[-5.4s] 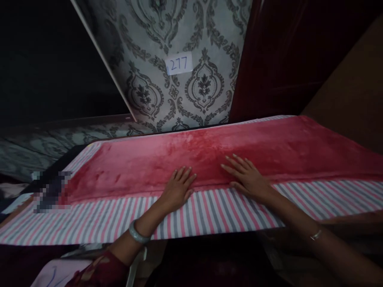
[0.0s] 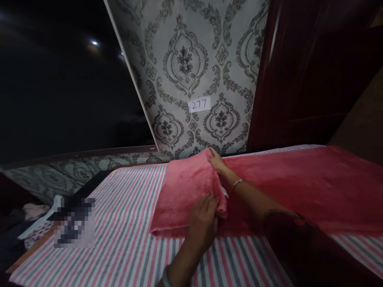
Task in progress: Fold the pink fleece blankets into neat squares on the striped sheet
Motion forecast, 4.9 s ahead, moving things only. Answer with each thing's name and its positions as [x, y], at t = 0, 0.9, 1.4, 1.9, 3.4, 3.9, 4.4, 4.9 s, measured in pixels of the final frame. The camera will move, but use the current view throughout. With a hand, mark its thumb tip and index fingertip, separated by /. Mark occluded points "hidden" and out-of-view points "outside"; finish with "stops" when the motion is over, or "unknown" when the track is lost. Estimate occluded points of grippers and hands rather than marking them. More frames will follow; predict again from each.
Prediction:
pink fleece blanket: [257, 191] [261, 190] [267, 189] [264, 190] [253, 186] stops
left hand: [210, 215]/[219, 202] [222, 218]/[228, 212] [225, 219]/[231, 213] [209, 218]/[202, 201] [189, 183]/[184, 174] [217, 220]/[219, 201] [217, 220]/[219, 199] [201, 218]/[199, 200]
right hand: [206, 161]/[208, 150] [209, 163]/[210, 155] [214, 173]/[213, 162] [220, 192]/[218, 173] [207, 187]/[206, 177] [199, 179]/[192, 173] [204, 166]/[202, 161] [182, 185]/[173, 180]

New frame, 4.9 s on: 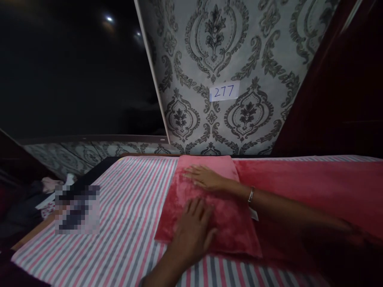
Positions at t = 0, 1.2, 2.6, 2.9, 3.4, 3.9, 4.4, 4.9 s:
left hand: [215, 229]/[213, 205] [201, 223]/[198, 202] [187, 253]/[189, 231] [183, 252]/[187, 231] [252, 277]/[247, 239] [247, 275]/[246, 242] [231, 269]/[238, 254] [193, 227]/[184, 204]
right hand: [193, 184]/[183, 176] [179, 183]/[173, 177] [179, 219]/[167, 209] [197, 174]/[195, 164] [213, 223]/[199, 209] [235, 172]/[233, 163] [216, 220]/[205, 204] [209, 234]/[198, 210]

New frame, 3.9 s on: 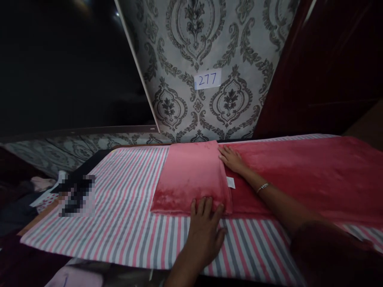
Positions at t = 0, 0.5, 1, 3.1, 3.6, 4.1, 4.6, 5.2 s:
pink fleece blanket: [257, 174] [257, 174] [257, 174] [257, 174] [257, 174] [257, 174] [257, 174] [248, 172]
left hand: [224, 228]/[224, 206] [210, 224]/[216, 214] [183, 202]/[174, 185] unknown
right hand: [219, 155]/[218, 148] [200, 192]/[191, 182] [195, 205]/[186, 188] [217, 182]/[213, 168] [208, 196]/[203, 176] [207, 202]/[202, 181] [208, 200]/[201, 182] [195, 162]/[183, 156]

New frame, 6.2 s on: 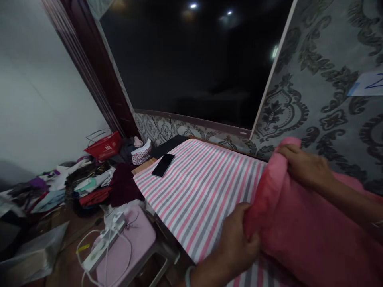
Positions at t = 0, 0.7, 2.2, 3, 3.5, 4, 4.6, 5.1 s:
pink fleece blanket: [323, 223] [284, 218] [380, 261] stops
left hand: [257, 233]/[255, 210] [178, 182]/[172, 176] [272, 254]/[276, 232] [240, 219]/[234, 201] [236, 219]/[237, 212] [245, 213]/[240, 212] [247, 182]/[245, 168] [274, 180]/[270, 165]
right hand: [282, 157]/[273, 157] [233, 159]/[225, 151] outside outside outside outside/[377, 254] outside/[373, 251] outside

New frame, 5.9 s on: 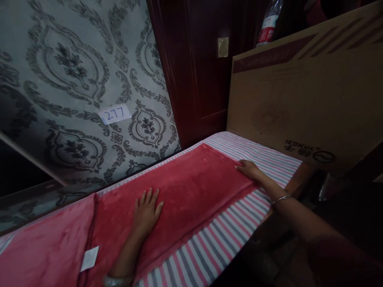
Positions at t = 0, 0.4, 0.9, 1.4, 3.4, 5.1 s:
pink fleece blanket: [153, 211] [153, 211] [153, 211] [174, 182] [130, 238] [123, 238]
left hand: [159, 202]/[158, 190] [167, 193]/[165, 183] [200, 150]/[197, 147] [203, 142]/[202, 144] [149, 191]/[152, 191] [133, 188]/[129, 181]
right hand: [234, 167]/[235, 167] [235, 167]/[237, 169] [243, 167]/[239, 164] [246, 168]/[241, 163] [183, 186]/[171, 180] outside/[122, 277]

